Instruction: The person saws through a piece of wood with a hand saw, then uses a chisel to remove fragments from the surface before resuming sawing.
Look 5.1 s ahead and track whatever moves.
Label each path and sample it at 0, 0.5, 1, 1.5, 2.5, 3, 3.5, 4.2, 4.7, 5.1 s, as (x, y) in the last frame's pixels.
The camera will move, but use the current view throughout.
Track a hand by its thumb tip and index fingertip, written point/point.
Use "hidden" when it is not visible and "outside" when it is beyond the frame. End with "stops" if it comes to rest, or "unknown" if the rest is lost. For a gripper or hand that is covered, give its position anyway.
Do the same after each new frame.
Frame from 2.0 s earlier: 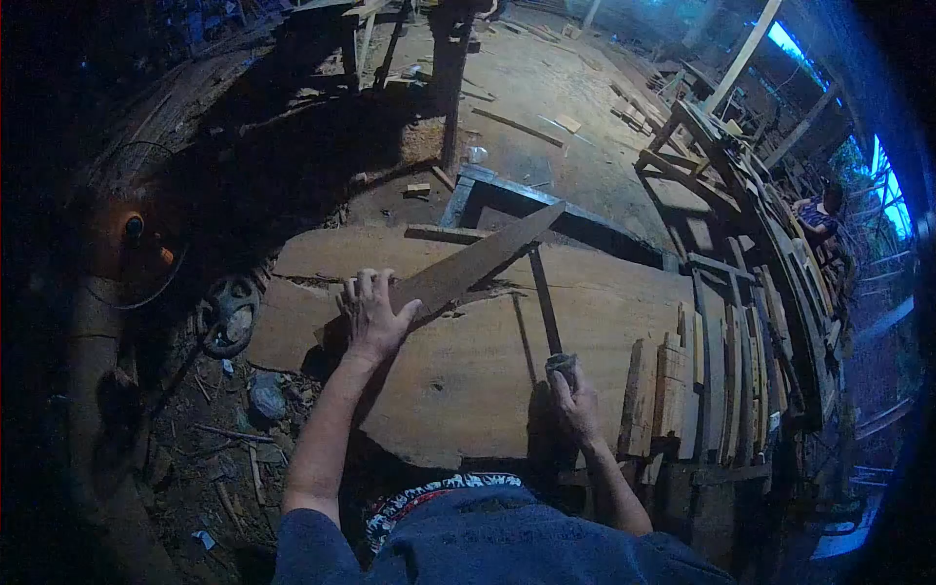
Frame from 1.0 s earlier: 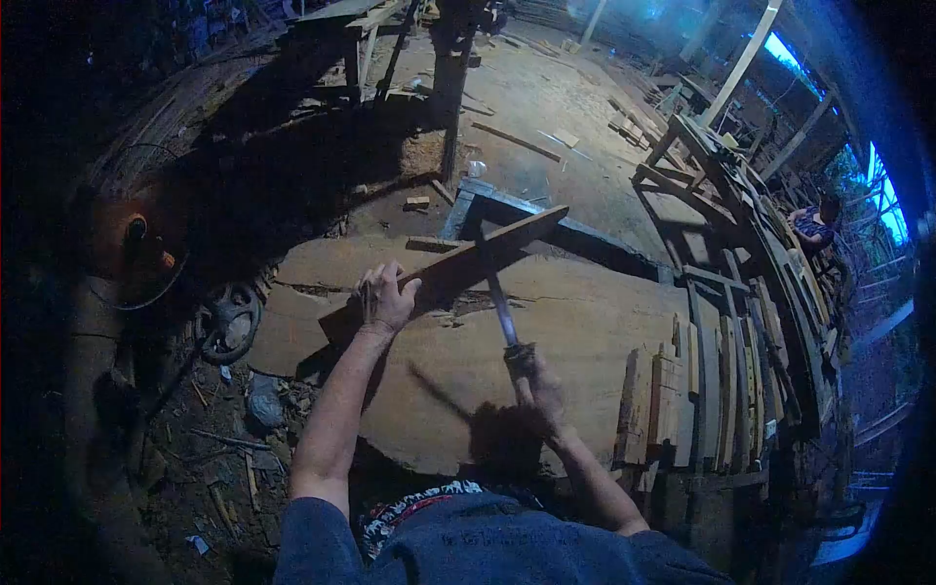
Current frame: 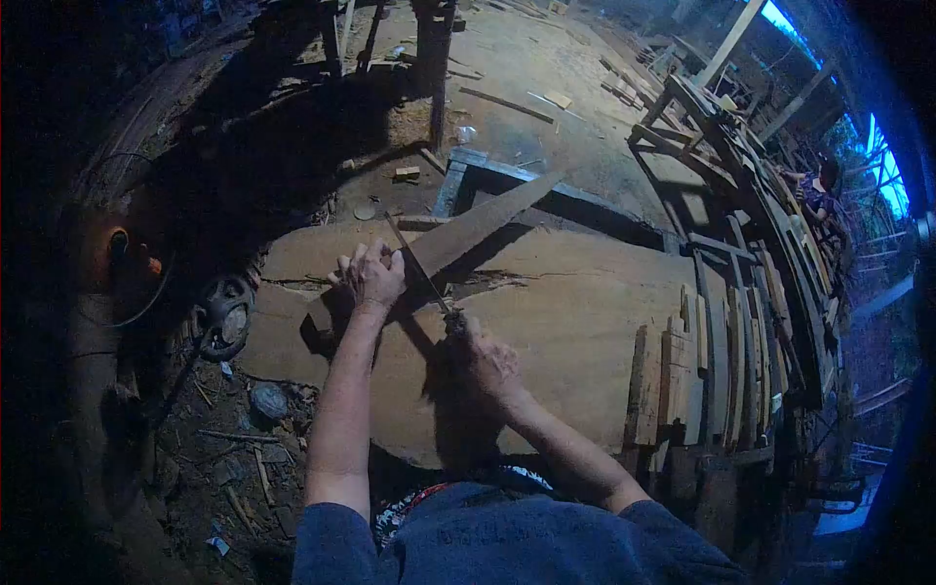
tapered wooden plank: (436, 249) (443, 245) (443, 243) (444, 243) (441, 244) (444, 241) (440, 244) (447, 242) stops
hand saw: (430, 284) (423, 277) (409, 251) (406, 250) (420, 268) (398, 240) (407, 255) (413, 262) stops
right hand: (460, 344)/(468, 331) (458, 333)/(464, 323) (442, 301)/(446, 292) (441, 306)/(439, 285) (451, 323)/(461, 308) (431, 294)/(435, 283) (433, 318)/(443, 297) (442, 309)/(446, 297) stops

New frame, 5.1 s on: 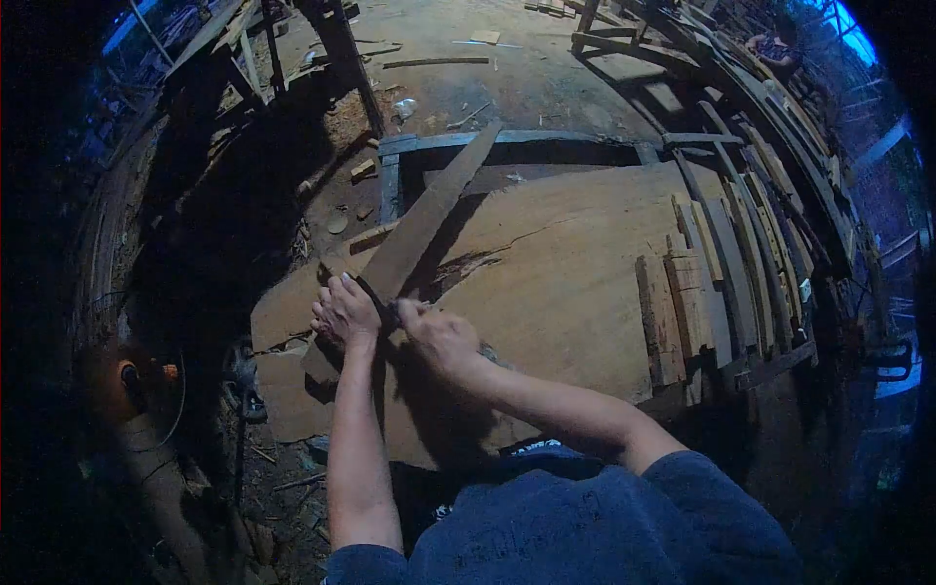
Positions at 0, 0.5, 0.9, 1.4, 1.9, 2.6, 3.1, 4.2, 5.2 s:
tapered wooden plank: (405, 241) (403, 245) (403, 238) (401, 243) (397, 246) (394, 248) (393, 250) (390, 254) (387, 264)
hand saw: (374, 295) (393, 303) (386, 299) (366, 287) (358, 282) (364, 286) (359, 282) (367, 287) (412, 278)
right hand: (419, 324)/(422, 313) (445, 336)/(448, 323) (435, 333)/(437, 319) (410, 316)/(413, 302) (398, 305)/(401, 290) (407, 314)/(408, 297) (396, 316)/(401, 297) (410, 317)/(414, 307) (468, 355)/(464, 332)

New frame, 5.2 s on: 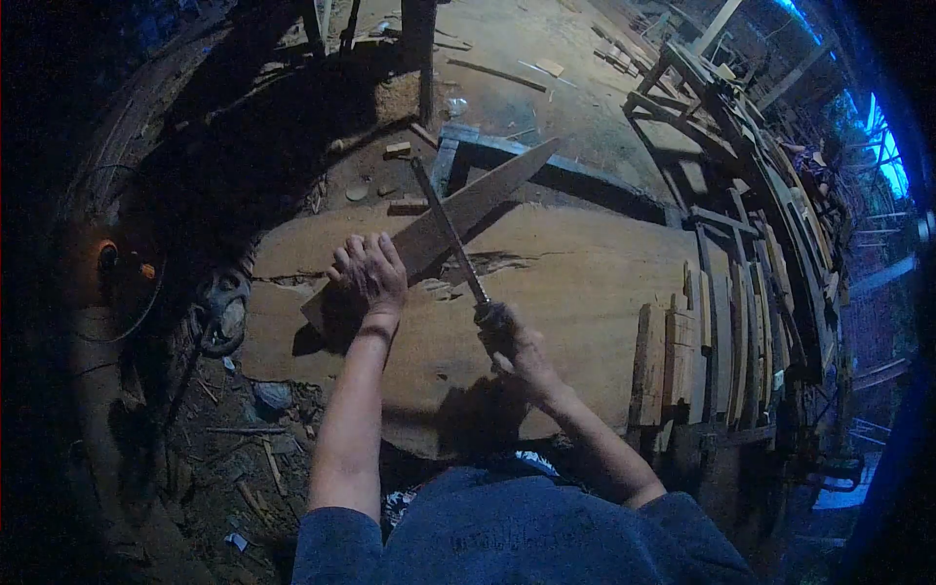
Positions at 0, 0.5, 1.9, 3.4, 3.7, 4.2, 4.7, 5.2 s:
hand saw: (459, 252) (447, 263) (412, 243) (419, 259) (424, 264) (422, 262) (418, 264) (426, 257)
left hand: (383, 237)/(373, 241) (396, 261)/(377, 244) (391, 273)/(383, 242) (381, 228)/(381, 251) stops
right hand: (487, 340)/(492, 317) (483, 327)/(480, 309) (444, 286)/(450, 277) (457, 318)/(459, 307) (456, 324)/(463, 314) (448, 306)/(456, 307) (443, 323)/(449, 303) (463, 317)/(463, 295)

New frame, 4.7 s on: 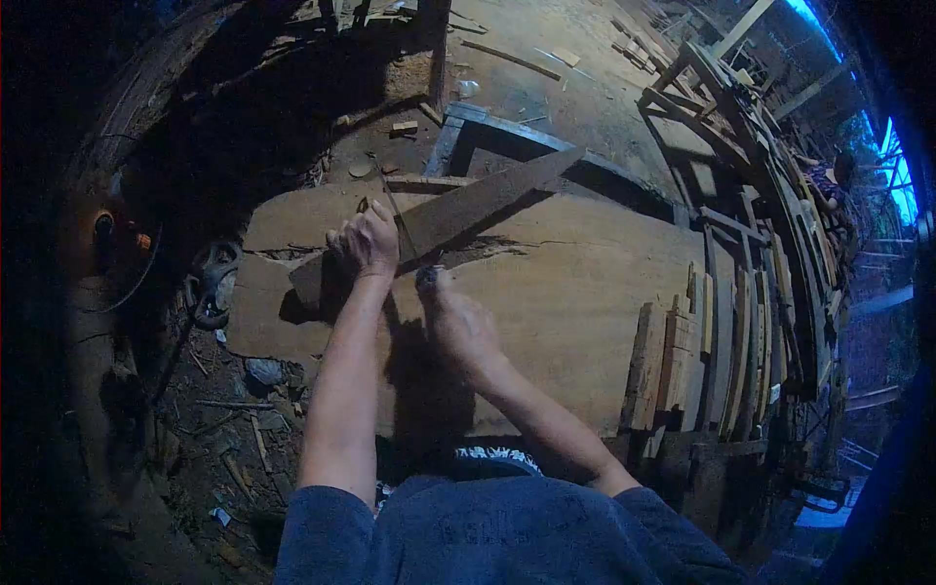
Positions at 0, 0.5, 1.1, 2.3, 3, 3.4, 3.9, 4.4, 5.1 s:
hand saw: (409, 243) (418, 236) (415, 246) (417, 248) (419, 258) (416, 249) (400, 218) (397, 213) (401, 221)
right hand: (432, 307)/(440, 286) (453, 302)/(455, 278) (442, 311)/(448, 288) (445, 322)/(452, 296) (446, 324)/(451, 303) (440, 323)/(454, 310) (428, 278)/(440, 259) (425, 279)/(435, 262) (424, 286)/(438, 272)

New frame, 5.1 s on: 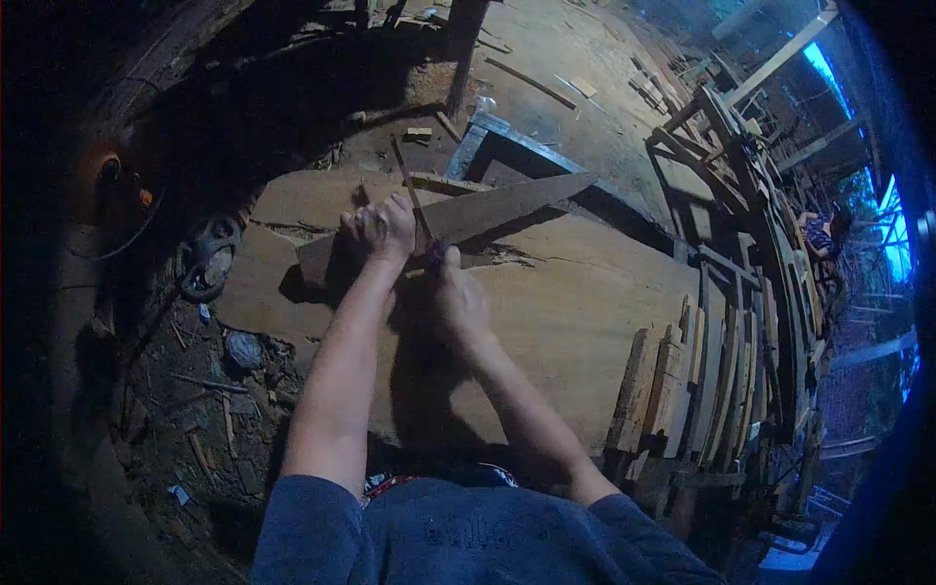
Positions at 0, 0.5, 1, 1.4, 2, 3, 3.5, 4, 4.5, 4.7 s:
tapered wooden plank: (446, 221) (447, 221) (447, 221) (447, 220) (454, 217) (461, 217) (464, 215) (460, 210) (460, 212) (467, 211)
hand saw: (420, 214) (423, 222) (433, 253) (430, 239) (423, 211) (439, 241) (426, 211) (434, 213) (444, 248) (426, 210)
right hand: (433, 282)/(448, 270) (444, 296)/(455, 276) (443, 322)/(459, 296) (444, 295)/(454, 283) (445, 278)/(452, 271) (446, 323)/(460, 303) (434, 286)/(455, 264) (445, 282)/(454, 268) (457, 329)/(465, 314) (440, 276)/(454, 260)

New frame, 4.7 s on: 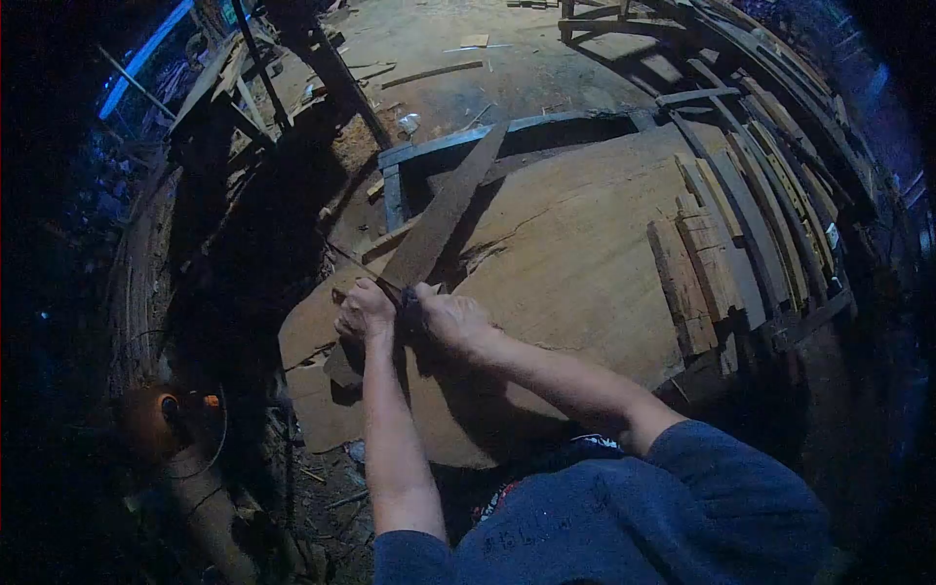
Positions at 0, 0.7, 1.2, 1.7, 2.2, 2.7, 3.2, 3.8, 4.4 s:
tapered wooden plank: (423, 244) (422, 250) (424, 246) (422, 248) (418, 255) (413, 257) (410, 267) stops
hand saw: (380, 279) (400, 297) (375, 277) (405, 298) (415, 305) (440, 322) (544, 310) (484, 311) (414, 304)
left hand: (360, 280)/(368, 301) (361, 279)/(369, 296) (365, 283)/(368, 302) (358, 278)/(365, 297) (360, 280)/(370, 302) (358, 278)/(366, 299) (383, 293)/(365, 302) (405, 325)/(375, 301) (392, 331)/(380, 314)
right hand: (428, 318)/(432, 297) (446, 345)/(448, 321) (419, 318)/(425, 301) (451, 362)/(452, 330) (462, 354)/(471, 336) (498, 392)/(500, 360) (591, 372)/(589, 345) (545, 363)/(535, 343) (480, 349)/(479, 324)

